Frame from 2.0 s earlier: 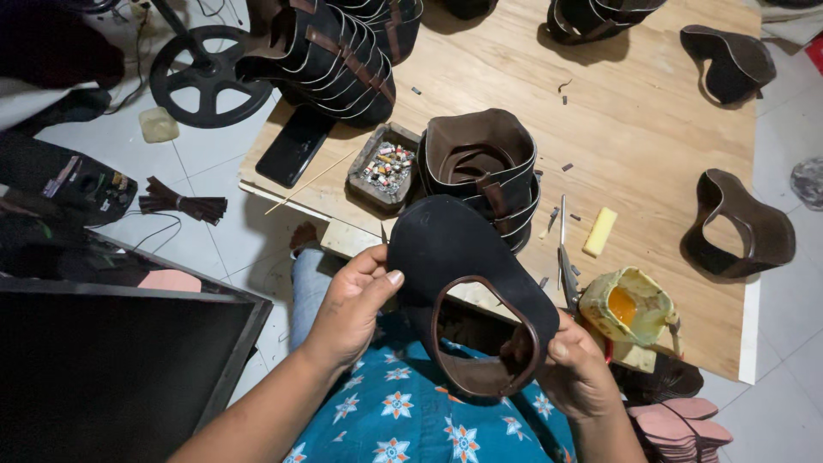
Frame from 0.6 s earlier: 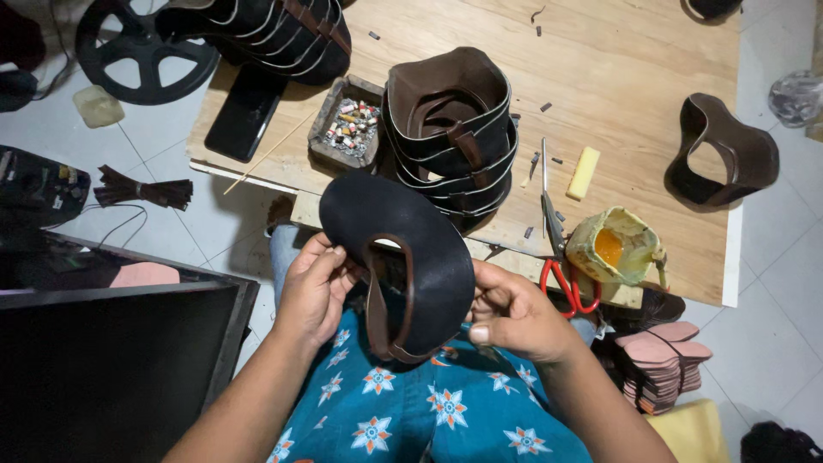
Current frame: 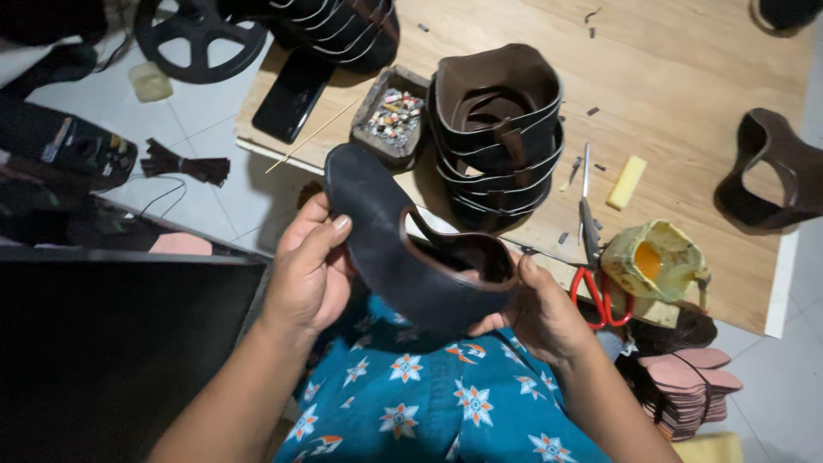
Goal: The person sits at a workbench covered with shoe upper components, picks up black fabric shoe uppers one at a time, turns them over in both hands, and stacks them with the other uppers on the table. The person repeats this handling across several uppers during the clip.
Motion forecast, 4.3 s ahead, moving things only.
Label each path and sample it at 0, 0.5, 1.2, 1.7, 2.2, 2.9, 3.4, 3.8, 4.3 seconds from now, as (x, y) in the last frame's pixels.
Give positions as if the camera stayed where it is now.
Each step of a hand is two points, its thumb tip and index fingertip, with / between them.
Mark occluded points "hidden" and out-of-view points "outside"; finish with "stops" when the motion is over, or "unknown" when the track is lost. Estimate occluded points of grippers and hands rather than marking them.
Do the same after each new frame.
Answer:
black shoe upper with brown lining: (414, 251) (405, 241) (406, 226) (400, 220) (393, 224) (389, 204) outside outside outside
black shoe upper with brown lining: (772, 174) (772, 174) (772, 174) (772, 174) (772, 174) (772, 174) (772, 174) (772, 174) (745, 176)
left hand: (343, 223)/(349, 197) (336, 214)/(342, 193) (375, 247)/(384, 208) (384, 230)/(390, 199) (371, 227)/(376, 193) (359, 247)/(375, 219) (338, 220)/(341, 223) (343, 204)/(342, 204) (341, 216)/(339, 218)
right hand: (525, 259)/(476, 248) (507, 244)/(459, 256) (500, 239)/(449, 254) (489, 245)/(432, 284) (488, 244)/(435, 279) (502, 249)/(481, 227) outside outside (720, 141)/(752, 131)

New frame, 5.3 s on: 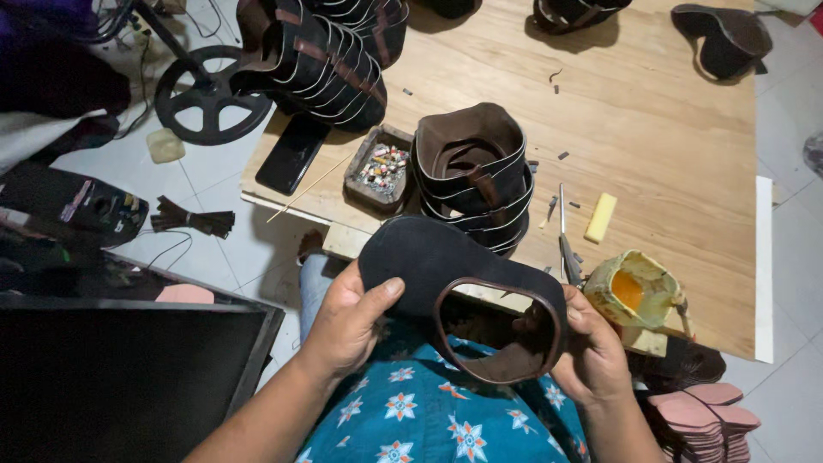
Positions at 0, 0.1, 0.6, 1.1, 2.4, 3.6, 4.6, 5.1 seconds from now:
black shoe upper with brown lining: (460, 296) (460, 298) (441, 291) (426, 288) outside outside hidden hidden
black shoe upper with brown lining: (724, 40) (724, 40) (724, 40) (724, 40) (724, 40) (732, 69) (427, 300) (426, 299)
left hand: (398, 283)/(414, 247) (399, 287)/(417, 253) (382, 278)/(398, 251) (314, 260)/(336, 237) (348, 241)/(335, 230) (361, 219)/(355, 225) (365, 301)/(378, 272) (361, 303)/(376, 272)
right hand: (571, 313)/(551, 292) (566, 311)/(544, 292) (552, 306)/(516, 280) (500, 339)/(489, 318) outside (716, 55)/(787, 9) (528, 349)/(537, 309) (526, 327)/(513, 291)

